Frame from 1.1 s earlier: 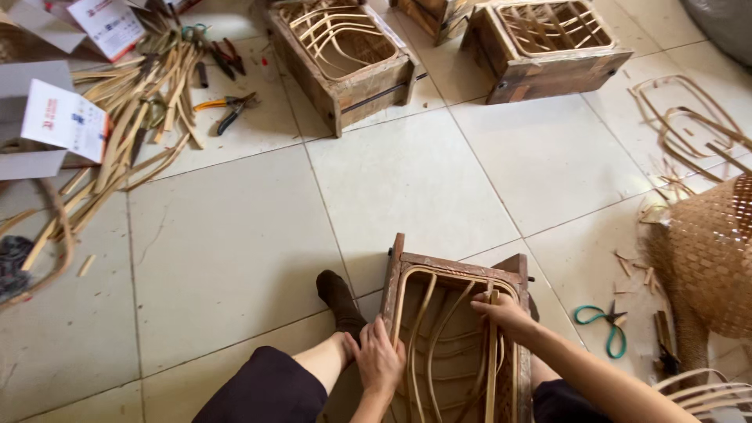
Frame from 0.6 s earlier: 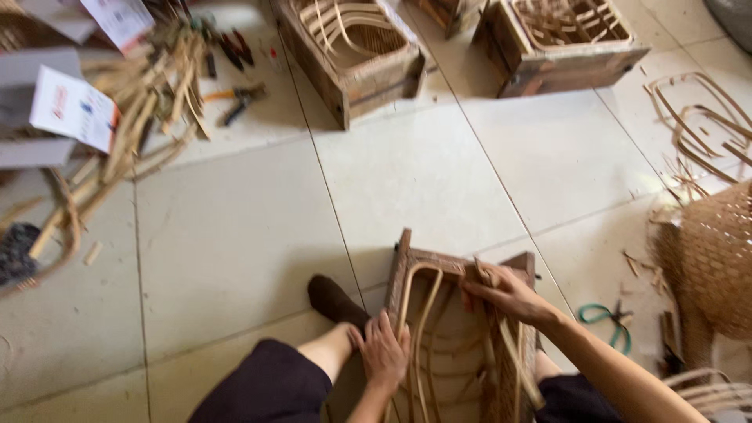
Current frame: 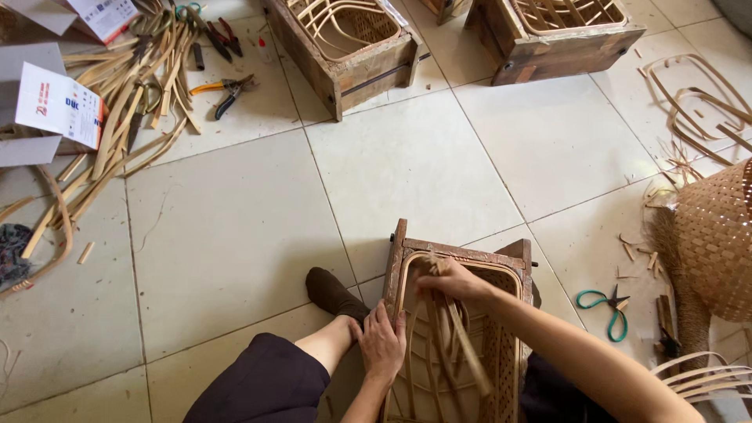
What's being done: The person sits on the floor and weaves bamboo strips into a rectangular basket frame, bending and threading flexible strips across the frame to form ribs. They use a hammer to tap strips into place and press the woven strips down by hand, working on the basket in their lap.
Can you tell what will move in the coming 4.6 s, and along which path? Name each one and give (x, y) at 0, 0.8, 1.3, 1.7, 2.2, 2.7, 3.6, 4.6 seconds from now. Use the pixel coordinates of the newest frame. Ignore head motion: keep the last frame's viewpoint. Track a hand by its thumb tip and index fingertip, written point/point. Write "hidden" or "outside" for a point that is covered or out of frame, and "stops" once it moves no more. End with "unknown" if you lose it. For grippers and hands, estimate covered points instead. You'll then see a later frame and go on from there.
bunch of bamboo strips: (450, 317) (306, 209) (188, 120) stops
pair of long bamboo strips: hidden hidden (417, 330) (423, 348) (410, 340) (497, 281) (573, 324) (573, 324)
left hand: (401, 313)/(379, 302) (409, 289)/(379, 278) (399, 318)/(376, 302) (392, 319)/(371, 308) (389, 322)/(368, 311) (392, 323)/(370, 304) (455, 359)/(459, 346) (379, 327)/(357, 306)
right hand: (415, 279)/(412, 286) (286, 237)/(294, 231) (423, 263)/(421, 250) (417, 302)/(421, 312) (389, 317)/(401, 320) (488, 304)/(480, 308) (502, 301)/(525, 289) (405, 395)/(400, 388)

